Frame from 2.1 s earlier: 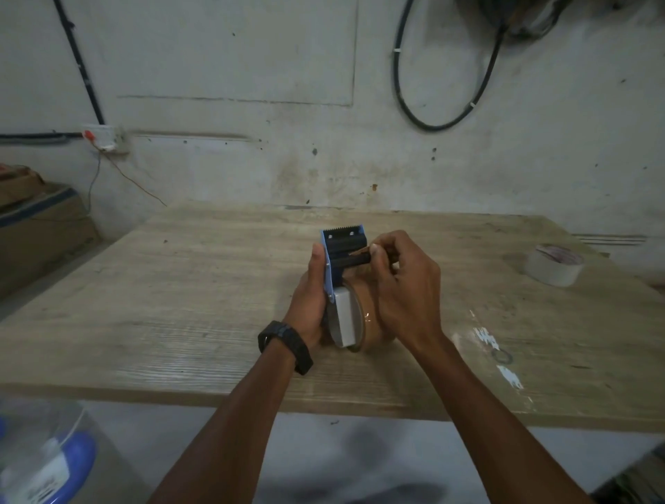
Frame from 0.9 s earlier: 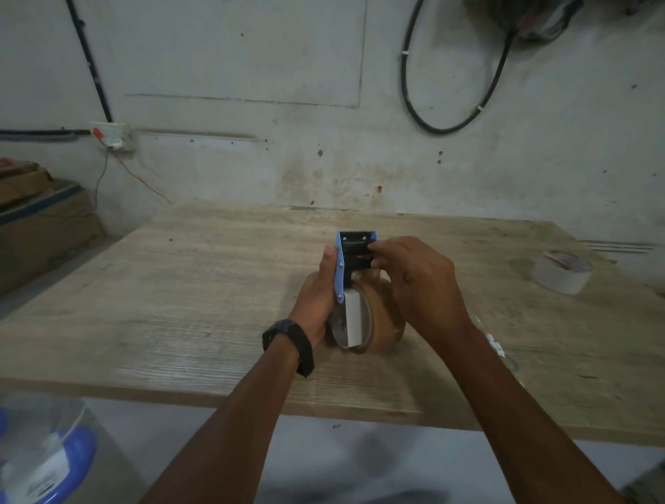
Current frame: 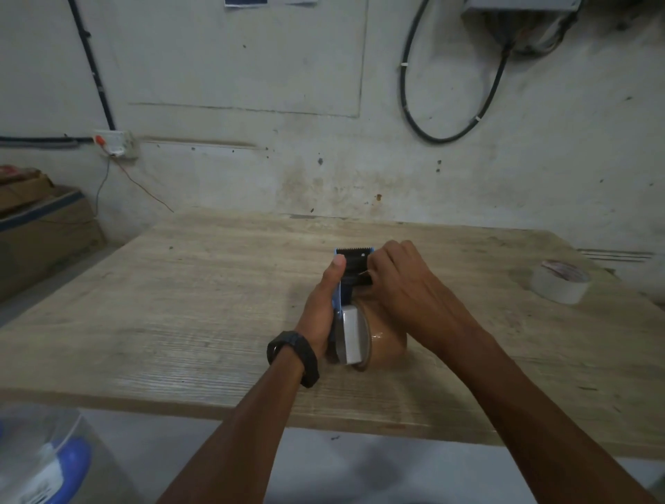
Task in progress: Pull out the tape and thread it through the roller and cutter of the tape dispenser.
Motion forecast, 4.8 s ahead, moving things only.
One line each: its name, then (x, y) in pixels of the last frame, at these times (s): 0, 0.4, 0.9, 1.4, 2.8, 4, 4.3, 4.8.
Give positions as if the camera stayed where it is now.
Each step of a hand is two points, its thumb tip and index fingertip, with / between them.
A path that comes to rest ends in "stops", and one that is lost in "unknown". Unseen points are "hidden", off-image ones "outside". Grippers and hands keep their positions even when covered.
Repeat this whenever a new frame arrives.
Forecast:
left hand: (349, 257)/(366, 266) (319, 256)/(352, 272) (328, 256)/(358, 271) (336, 259)/(359, 267) (326, 242)/(356, 264) (351, 243)/(374, 260) (345, 245)/(371, 262) (355, 244)/(380, 266)
right hand: (374, 284)/(374, 274) (368, 287)/(367, 274) (368, 276)/(362, 277) (373, 273)/(367, 279) (357, 277)/(347, 263) (373, 281)/(380, 254) (376, 275)/(372, 268) (371, 272)/(386, 273)

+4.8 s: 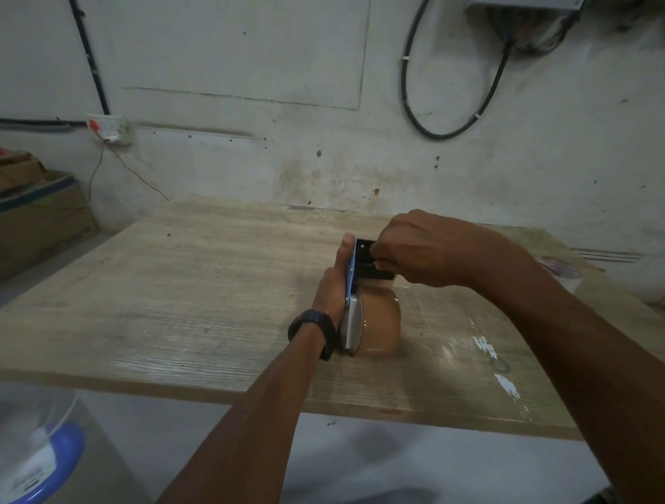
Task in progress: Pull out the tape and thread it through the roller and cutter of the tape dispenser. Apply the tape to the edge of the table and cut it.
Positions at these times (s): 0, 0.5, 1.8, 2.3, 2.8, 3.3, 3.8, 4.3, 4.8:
blue tape dispenser with brown tape roll: (367, 297) (363, 296) (382, 284) (404, 276) (408, 292) (414, 352) (406, 459) (394, 476) (392, 476)
left hand: (356, 234)/(380, 257) (353, 237)/(378, 259) (394, 258)/(385, 256) (388, 206)/(399, 245) (400, 216)/(393, 214) (419, 250)/(411, 249) (393, 343)/(391, 342) (395, 361)/(385, 353) (393, 374)/(381, 356)
right hand: (372, 262)/(386, 263) (366, 221)/(384, 224) (400, 286)/(405, 286) (384, 289)/(391, 289) (402, 303)/(396, 302) (406, 358)/(399, 367) (387, 440)/(380, 456) (380, 464)/(370, 475) (380, 459)/(371, 476)

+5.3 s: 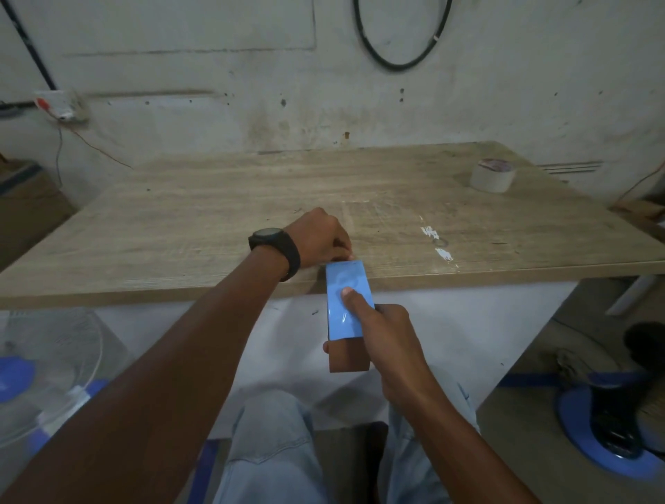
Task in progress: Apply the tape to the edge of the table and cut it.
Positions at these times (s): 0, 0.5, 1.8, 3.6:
blue tape dispenser with brown tape roll: (348, 310) (349, 324) (350, 340) (371, 332)
left hand: (350, 251)/(347, 249) (351, 254)/(347, 250) (350, 255)/(348, 251) (359, 270)/(345, 263)
right hand: (344, 288)/(338, 317) (338, 309)/(340, 329) (335, 317)/(335, 349) (358, 298)/(357, 308)

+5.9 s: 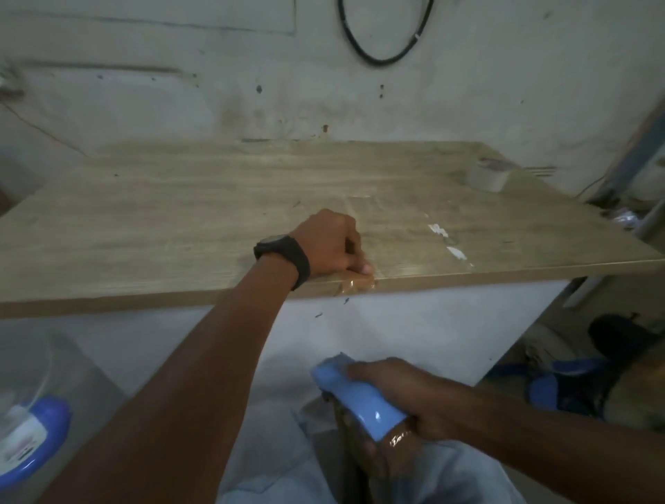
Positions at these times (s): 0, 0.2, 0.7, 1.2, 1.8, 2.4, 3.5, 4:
blue tape dispenser with brown tape roll: (366, 409) (385, 352) (381, 196) (381, 191) (381, 192) (403, 192) stops
short strip of brown tape: (356, 282) (356, 272) (354, 274) (355, 275) (353, 274) (358, 276) (357, 231) (353, 245)
left hand: (372, 268)/(356, 259) (354, 258)/(355, 251) (358, 250)/(348, 243) (362, 253)/(344, 245) (357, 249)/(347, 249) (360, 260)/(357, 257) (357, 208)/(356, 231) (321, 234)/(335, 237)
right hand: (335, 369)/(335, 397) (362, 314)/(364, 345) (372, 221)/(398, 218) (385, 204)/(396, 201) (383, 189)/(392, 188) (378, 229)/(367, 228) (367, 233)/(354, 220) (372, 250)/(360, 243)

